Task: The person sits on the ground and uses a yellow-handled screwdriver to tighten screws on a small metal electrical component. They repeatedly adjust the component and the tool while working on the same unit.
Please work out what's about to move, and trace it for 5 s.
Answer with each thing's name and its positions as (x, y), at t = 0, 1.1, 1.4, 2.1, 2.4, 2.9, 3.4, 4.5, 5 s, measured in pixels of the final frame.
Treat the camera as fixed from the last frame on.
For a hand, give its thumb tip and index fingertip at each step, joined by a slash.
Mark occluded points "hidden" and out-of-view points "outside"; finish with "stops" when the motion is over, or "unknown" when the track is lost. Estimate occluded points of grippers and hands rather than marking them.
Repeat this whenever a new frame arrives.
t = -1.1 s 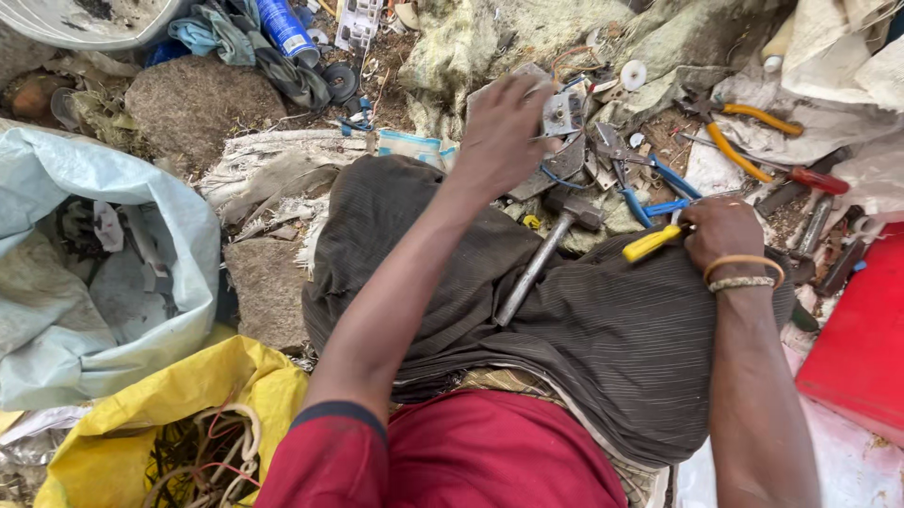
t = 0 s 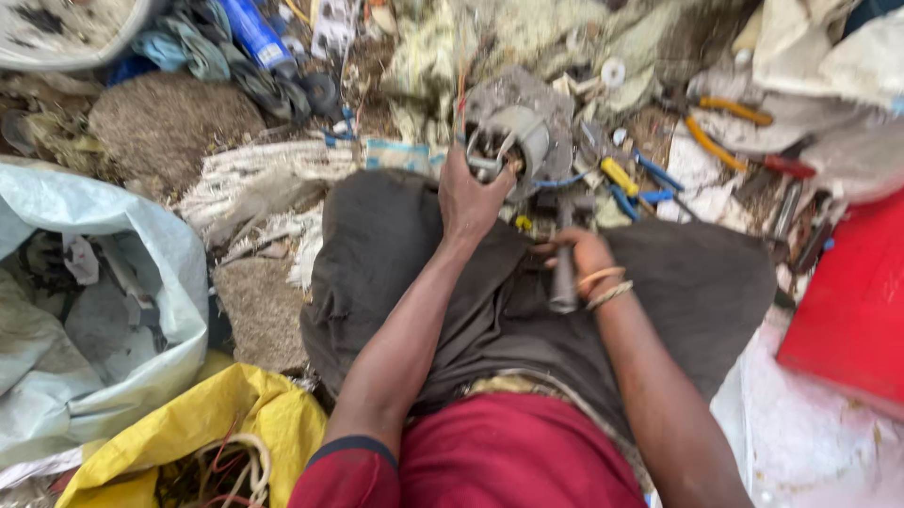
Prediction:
grey metal motor unit: (504, 141) (512, 152) (525, 145) (503, 147) (503, 155) (510, 149) (506, 155) (508, 144) (503, 141)
metal-handled hammer: (565, 247) (556, 172) (608, 194) (554, 168) (538, 173) (548, 161) (543, 159) (606, 234) (563, 264)
left hand: (511, 172)/(478, 155) (504, 199)/(499, 156) (515, 189)/(493, 148) (506, 196)/(475, 159) (506, 199)/(474, 165) (508, 199)/(476, 167) (513, 200)/(481, 169) (507, 191)/(478, 160) (505, 180)/(466, 141)
right hand: (551, 224)/(551, 220) (552, 207)/(585, 171) (591, 219)/(633, 183) (544, 185)/(568, 150) (538, 191)/(563, 155) (551, 174)/(573, 145) (551, 182)/(574, 156) (624, 232)/(597, 235) (587, 148)/(602, 152)

